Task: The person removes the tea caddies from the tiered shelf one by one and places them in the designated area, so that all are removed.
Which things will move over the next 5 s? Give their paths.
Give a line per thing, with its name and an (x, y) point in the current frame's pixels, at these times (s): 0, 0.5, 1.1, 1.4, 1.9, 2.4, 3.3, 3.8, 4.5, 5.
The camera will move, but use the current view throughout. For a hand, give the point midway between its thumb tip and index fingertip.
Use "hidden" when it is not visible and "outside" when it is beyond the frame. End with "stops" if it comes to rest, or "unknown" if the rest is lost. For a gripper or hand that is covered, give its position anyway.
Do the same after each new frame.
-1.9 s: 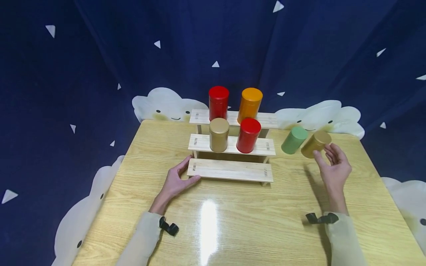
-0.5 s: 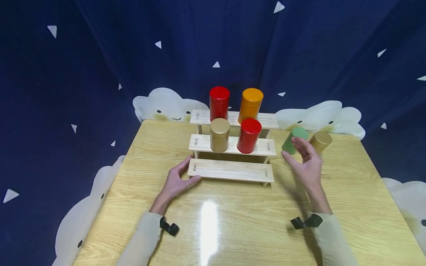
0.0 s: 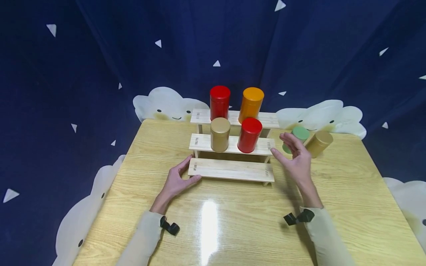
red cylindrical tea caddy: (250, 135) (250, 135) (250, 135) (250, 135) (250, 135) (250, 135) (251, 136) (258, 137) (269, 137) (276, 138)
right hand: (280, 143) (273, 142) (263, 139) (258, 138) (253, 137) (249, 137) (251, 137) (257, 139) (268, 138) (275, 139)

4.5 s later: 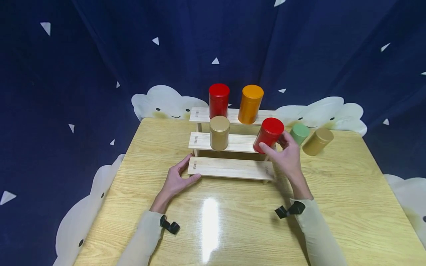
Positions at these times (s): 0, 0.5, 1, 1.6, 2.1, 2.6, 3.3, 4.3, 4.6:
red cylindrical tea caddy: (269, 135) (276, 137) (284, 136) (297, 134) (302, 134) (308, 135) (327, 137) (344, 138) (348, 139)
right hand: (268, 137) (275, 138) (283, 137) (295, 135) (301, 133) (307, 134) (326, 136) (342, 137) (346, 138)

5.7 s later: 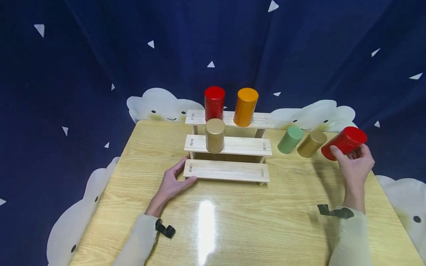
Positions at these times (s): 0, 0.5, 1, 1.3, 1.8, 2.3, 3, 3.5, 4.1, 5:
red cylindrical tea caddy: (344, 143) (343, 145) (339, 148) (337, 149) stops
right hand: (344, 142) (343, 144) (339, 146) (336, 150) (334, 151) (332, 149) (333, 148) (333, 153) (333, 160) (308, 158)

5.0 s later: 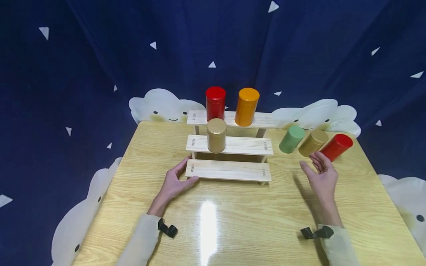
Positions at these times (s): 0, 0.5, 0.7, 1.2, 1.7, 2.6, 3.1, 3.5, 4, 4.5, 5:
right hand: (309, 157) (298, 155) (294, 154) (279, 149) (262, 146) (238, 143) (227, 139) (220, 137) (216, 136) (217, 136) (222, 138)

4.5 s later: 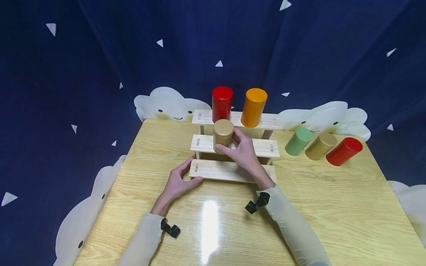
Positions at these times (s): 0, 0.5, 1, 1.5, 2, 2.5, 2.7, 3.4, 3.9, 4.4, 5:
gold cylindrical tea caddy: (223, 136) (228, 138) (241, 140) (258, 141) (277, 139) (291, 141) (295, 142) (303, 150) (304, 154) (301, 158) (302, 160)
right hand: (222, 137) (228, 139) (239, 141) (256, 141) (275, 141) (288, 142) (293, 143) (300, 149) (301, 154) (300, 158) (301, 160)

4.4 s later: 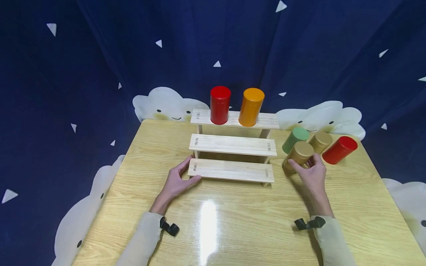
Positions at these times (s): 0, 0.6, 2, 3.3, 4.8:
right hand: (297, 157) (297, 158) (298, 159) (304, 154) (291, 137)

